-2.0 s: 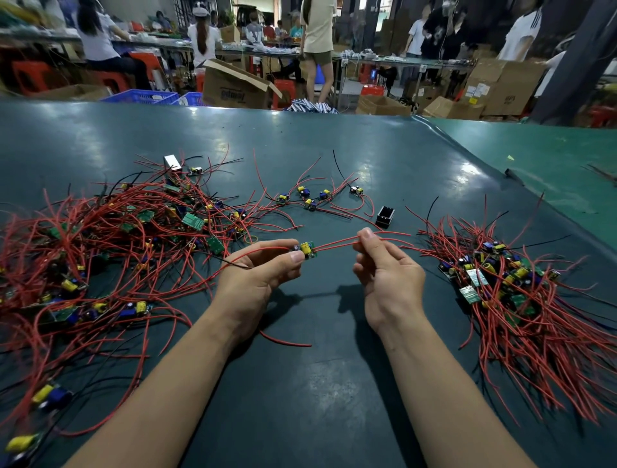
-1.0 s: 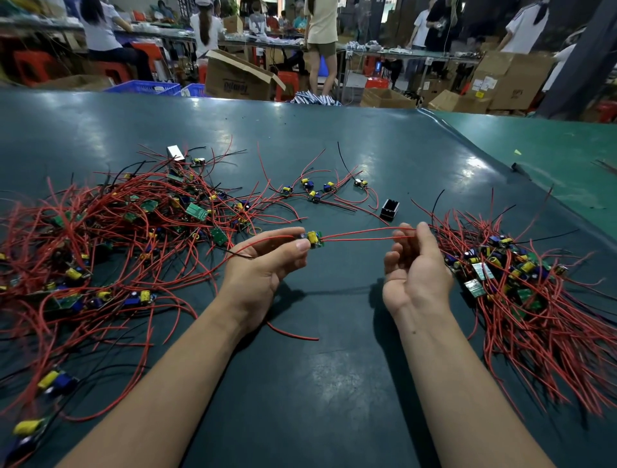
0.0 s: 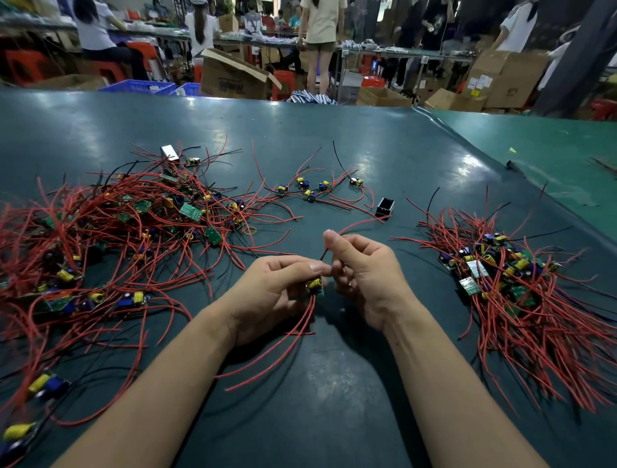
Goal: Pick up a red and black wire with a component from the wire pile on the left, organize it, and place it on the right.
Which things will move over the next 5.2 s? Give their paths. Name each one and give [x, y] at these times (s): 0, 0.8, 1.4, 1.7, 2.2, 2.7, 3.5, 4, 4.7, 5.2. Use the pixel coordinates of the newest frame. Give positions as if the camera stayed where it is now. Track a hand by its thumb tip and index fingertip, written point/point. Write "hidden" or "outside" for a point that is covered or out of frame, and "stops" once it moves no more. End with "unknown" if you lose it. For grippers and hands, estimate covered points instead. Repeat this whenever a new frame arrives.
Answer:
circuit board with red and black wires: [313, 287] [308, 291] [310, 303] [310, 306] [291, 270] [398, 221] [476, 303] stops
circuit board with red and black wires: [213, 236] [213, 236] [213, 236] [213, 236] [213, 236] hidden hidden [213, 234] [287, 239] [350, 244]
left hand: [323, 269]/[333, 273] [327, 265]/[332, 282] [333, 279]/[336, 293] [328, 282]/[337, 298] [296, 245]/[312, 252] [233, 205]/[248, 207] [226, 238]/[221, 230] [199, 248]/[192, 253] [333, 282]/[336, 271] [258, 256]/[256, 257]
right hand: [324, 235]/[331, 252] [367, 218]/[361, 241] [373, 226]/[375, 245] [380, 219]/[369, 244] [349, 218]/[320, 264] [376, 211]/[365, 224] [390, 235]/[386, 237] [379, 249]/[369, 250] [307, 288]/[294, 265] [368, 241]/[356, 245]

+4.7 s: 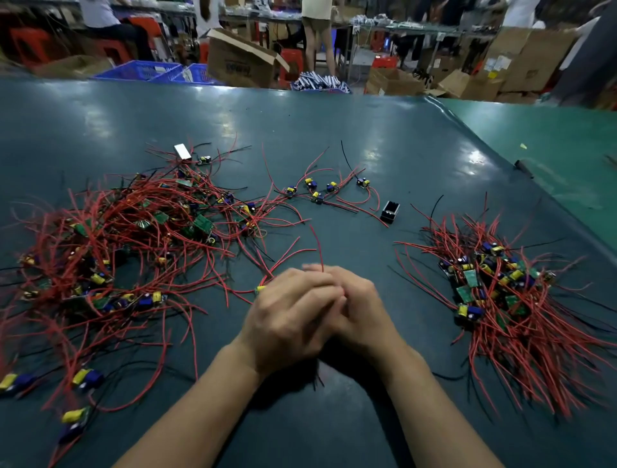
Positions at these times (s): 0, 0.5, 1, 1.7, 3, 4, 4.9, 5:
circuit board with red and black wires: [296, 248] [355, 255] [339, 257] [321, 268] [309, 258] [314, 261] [324, 270] [321, 271]
left hand: [338, 294]/[341, 284] [269, 261]/[267, 261] [340, 269]/[333, 278] [322, 274]/[326, 269] [313, 268]/[311, 246] [324, 271]/[322, 260] [323, 270]/[322, 277] [320, 272]/[318, 280]
right hand: [314, 295]/[302, 273] [371, 252]/[360, 255] [357, 266]/[351, 257] [333, 262]/[327, 265] [321, 279]/[312, 243] [328, 259]/[318, 255] [385, 250]/[366, 257] [392, 249]/[375, 253]

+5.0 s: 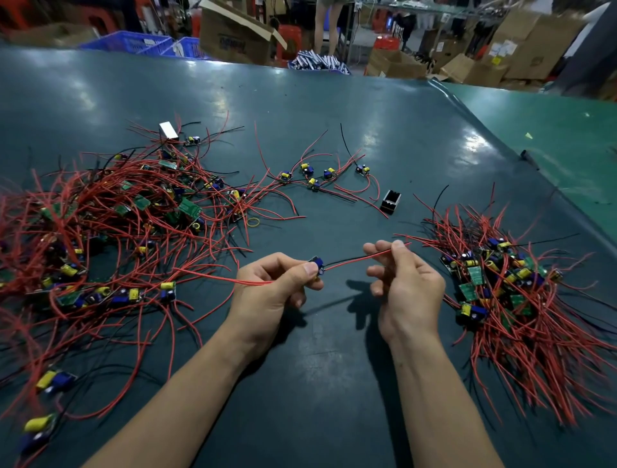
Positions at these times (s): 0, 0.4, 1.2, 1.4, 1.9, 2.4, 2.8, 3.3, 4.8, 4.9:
circuit board with red and black wires: [189, 208] [189, 208] [189, 208] [189, 208] [189, 208] [176, 196] [165, 185] hidden [309, 257] [311, 260]
left hand: [315, 267]/[313, 276] [309, 267]/[304, 276] [300, 240]/[315, 259] [297, 250]/[313, 270] [190, 228]/[189, 221] [190, 213]/[190, 194] [176, 186]/[156, 163] [203, 175]/[197, 167] [305, 250]/[302, 249] [305, 251]/[301, 249]
right hand: [393, 243]/[375, 248] [405, 243]/[395, 245] [450, 233]/[425, 251] [432, 244]/[418, 256] [414, 245]/[402, 254] [412, 242]/[401, 252] [407, 241]/[397, 251] [382, 240]/[372, 251] [325, 260]/[324, 255] [325, 259]/[325, 254]

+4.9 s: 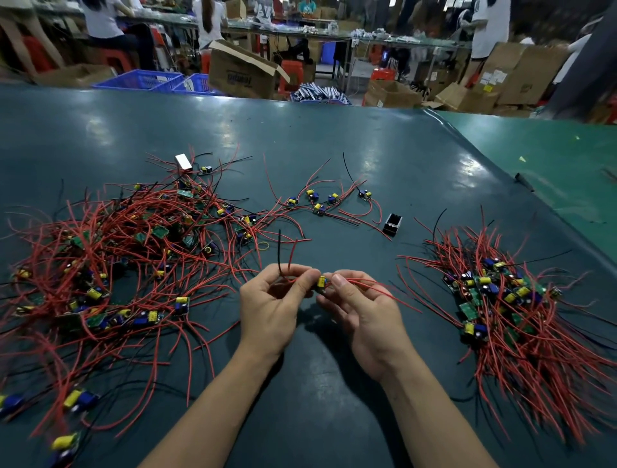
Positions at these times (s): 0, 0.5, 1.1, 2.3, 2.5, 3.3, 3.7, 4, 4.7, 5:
circuit board with red and black wires: [322, 282] [325, 279] [319, 272] [330, 287] [330, 287] [326, 283] [325, 282] [322, 278] [345, 266] [322, 272]
left hand: [315, 274]/[311, 272] [332, 288]/[324, 278] [325, 280]/[316, 275] [338, 296]/[331, 292] [338, 295]/[331, 291] [332, 288]/[324, 286] [330, 287]/[321, 283] [323, 281]/[314, 279] [332, 281]/[332, 293] [334, 278]/[324, 284]
right hand: [334, 281]/[333, 276] [341, 277]/[341, 272] [338, 271]/[327, 278] [373, 276]/[371, 256] [381, 267]/[381, 249] [413, 261]/[412, 250] [353, 267]/[345, 267] [410, 263]/[401, 260] [358, 261]/[351, 258] [338, 269]/[342, 274]

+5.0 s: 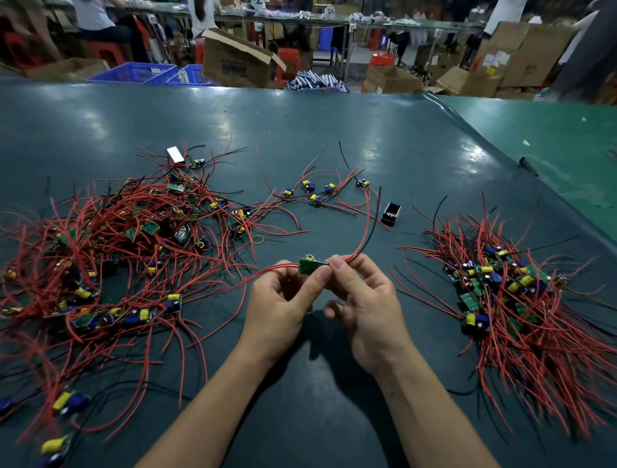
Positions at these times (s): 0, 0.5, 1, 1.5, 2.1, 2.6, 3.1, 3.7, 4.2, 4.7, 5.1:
circuit board with red and black wires: [312, 266] [300, 280] [305, 282] [301, 285] [312, 290] [310, 290] [306, 284] [309, 274] [322, 287] [361, 287] [392, 288]
left hand: [328, 272]/[319, 278] [320, 276]/[321, 288] [325, 288]/[322, 297] [329, 291]/[319, 296] [335, 300]/[325, 304] [334, 301]/[324, 306] [324, 286]/[318, 289] [321, 280]/[325, 267] [324, 291]/[325, 252] [315, 286]/[323, 267] [315, 279]/[320, 264]
right hand: [332, 262]/[336, 267] [334, 264]/[323, 254] [348, 257]/[351, 259] [357, 257]/[368, 236] [389, 251]/[398, 233] [401, 247]/[399, 239] [340, 259]/[330, 267] [425, 246]/[426, 250] [328, 275]/[323, 290] [437, 259]/[430, 269] [394, 257]/[395, 261]

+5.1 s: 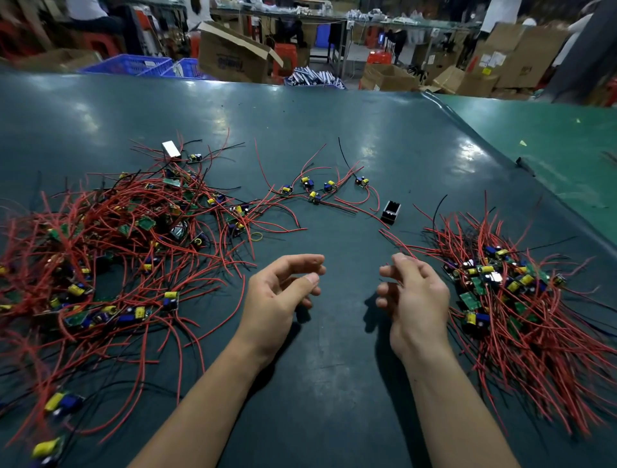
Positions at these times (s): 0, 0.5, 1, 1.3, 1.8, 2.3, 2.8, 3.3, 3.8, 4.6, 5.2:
circuit board with red and black wires: [393, 286] [431, 287] [431, 287] [431, 287] [431, 287] [431, 287] [431, 287] [431, 287] [431, 287] [431, 287] hidden
circuit board with red and black wires: hidden hidden hidden hidden hidden hidden [320, 257] [325, 265] [315, 265] [314, 265] [297, 254]
left hand: [317, 278]/[321, 262] [167, 226]/[156, 213] [165, 225]/[151, 227] [175, 225]/[143, 223] [162, 220]/[136, 219] [120, 176]/[111, 184] [309, 258]/[319, 254] [318, 271]/[323, 263] [307, 266]/[319, 263] [309, 269]/[314, 264] [295, 259]/[295, 251]
right hand: [395, 255]/[396, 260] [368, 258]/[364, 264] [361, 260]/[357, 268] [357, 262]/[354, 271] [353, 266]/[350, 275] [346, 269]/[343, 277] [336, 262]/[323, 258] [340, 261]/[336, 269] [356, 255]/[350, 261] [373, 247]/[360, 258] [404, 248]/[391, 257]

